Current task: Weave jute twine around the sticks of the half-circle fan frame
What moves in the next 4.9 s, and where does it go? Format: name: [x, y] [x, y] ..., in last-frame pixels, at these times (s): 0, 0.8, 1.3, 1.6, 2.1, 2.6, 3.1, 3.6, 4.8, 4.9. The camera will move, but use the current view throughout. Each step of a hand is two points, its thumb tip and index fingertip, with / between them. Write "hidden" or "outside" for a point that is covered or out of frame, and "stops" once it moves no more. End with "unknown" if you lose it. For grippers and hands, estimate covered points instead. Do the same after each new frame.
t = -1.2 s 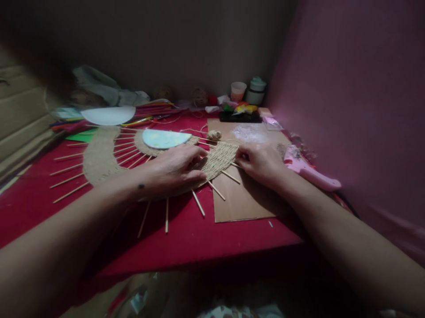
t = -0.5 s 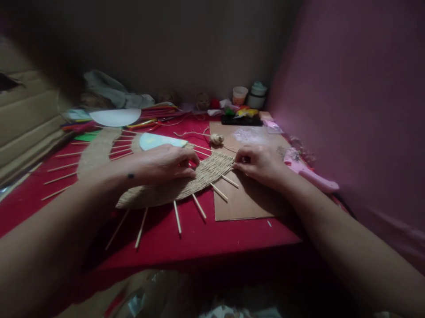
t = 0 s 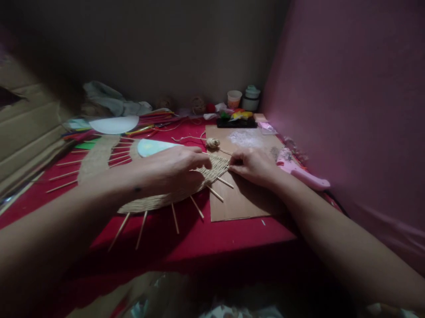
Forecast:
small ball of jute twine: [212, 143] [228, 149] [229, 151] [225, 149] [222, 148] [227, 146] [229, 150] [228, 146] hidden hidden
left hand: [201, 176]/[205, 174] [222, 172]/[217, 174] [221, 175]/[218, 176] [220, 178]/[216, 180] [213, 164]/[219, 160] [226, 160]/[224, 161] [228, 161]/[226, 162] [224, 152]/[231, 133] unknown
right hand: [231, 167]/[230, 169] [248, 172]/[245, 175] [241, 154]/[239, 159] [233, 148]/[231, 153] [234, 151]/[231, 156] [235, 151]/[231, 155] [233, 159]/[228, 157] [231, 158]/[225, 158] [232, 161]/[226, 160] [232, 161]/[226, 159]

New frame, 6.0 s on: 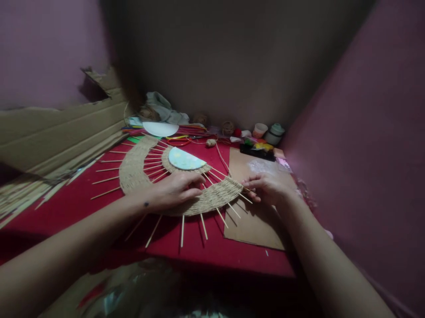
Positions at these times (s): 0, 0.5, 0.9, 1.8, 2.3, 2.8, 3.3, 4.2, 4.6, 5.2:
half-circle woven fan frame: [179, 179] [180, 181] [179, 181] [183, 180] [183, 181] [183, 181] [183, 183] [184, 189] stops
left hand: [202, 191]/[204, 191] [201, 192]/[204, 192] [205, 190]/[209, 185] [240, 193]/[240, 193] [239, 185]/[237, 188] [232, 175]/[233, 175] [186, 159]/[188, 159] [128, 146]/[130, 146] [131, 149]/[133, 152] [132, 148]/[132, 149]
right hand: [242, 187]/[245, 188] [242, 187]/[251, 193] [241, 190]/[248, 194] [243, 193]/[246, 191] [243, 193]/[249, 193] [242, 194]/[244, 191] [244, 188]/[246, 191] [239, 192]/[246, 203] unknown

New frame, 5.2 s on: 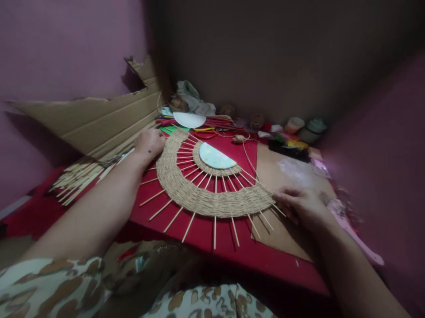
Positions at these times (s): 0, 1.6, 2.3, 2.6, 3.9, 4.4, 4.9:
half-circle woven fan frame: [210, 179] [210, 180] [211, 177] [219, 174] [214, 177] [211, 179] hidden
left hand: [164, 137]/[163, 138] [170, 140]/[165, 138] [165, 138]/[163, 136] [245, 167]/[247, 166] [222, 147]/[227, 147] [198, 121]/[199, 122] [191, 124]/[187, 118]

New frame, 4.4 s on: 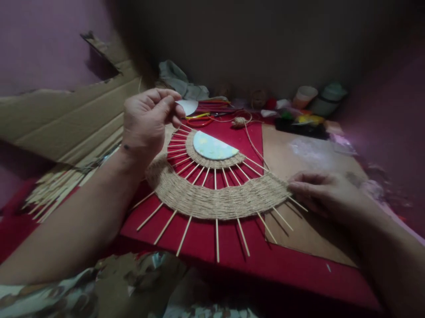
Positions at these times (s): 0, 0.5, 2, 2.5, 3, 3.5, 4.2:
left hand: [180, 100]/[182, 102] [174, 109]/[168, 101] [178, 131]/[169, 123] [179, 132]/[170, 121] [173, 128]/[168, 123] [162, 127]/[160, 129] [152, 127]/[152, 130]

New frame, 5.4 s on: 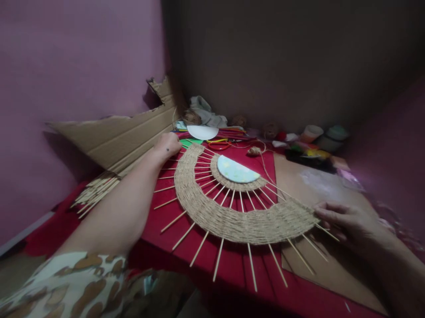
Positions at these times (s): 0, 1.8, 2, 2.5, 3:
half-circle woven fan frame: [231, 194] [244, 187] [242, 187] [235, 186] [232, 186]
left hand: [181, 148]/[181, 149] [176, 121]/[179, 121] [176, 121]/[180, 121] [174, 126]/[178, 124] unknown
right hand: [312, 209]/[316, 216] [350, 206]/[352, 211] [348, 206]/[350, 210] [346, 207]/[345, 209] [341, 206]/[339, 209]

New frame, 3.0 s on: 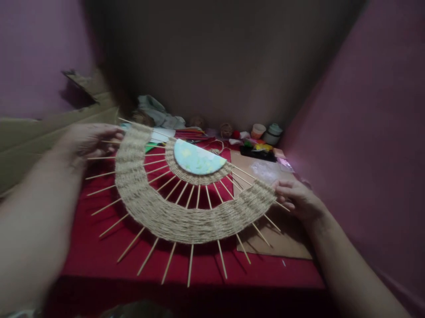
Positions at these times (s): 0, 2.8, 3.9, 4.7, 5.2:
half-circle woven fan frame: [191, 189] [199, 196] [191, 189] [202, 187] [204, 182]
right hand: [275, 189]/[275, 191] [265, 199]/[268, 194] [263, 191]/[267, 193] [265, 184]/[267, 184] [276, 180]/[271, 177]

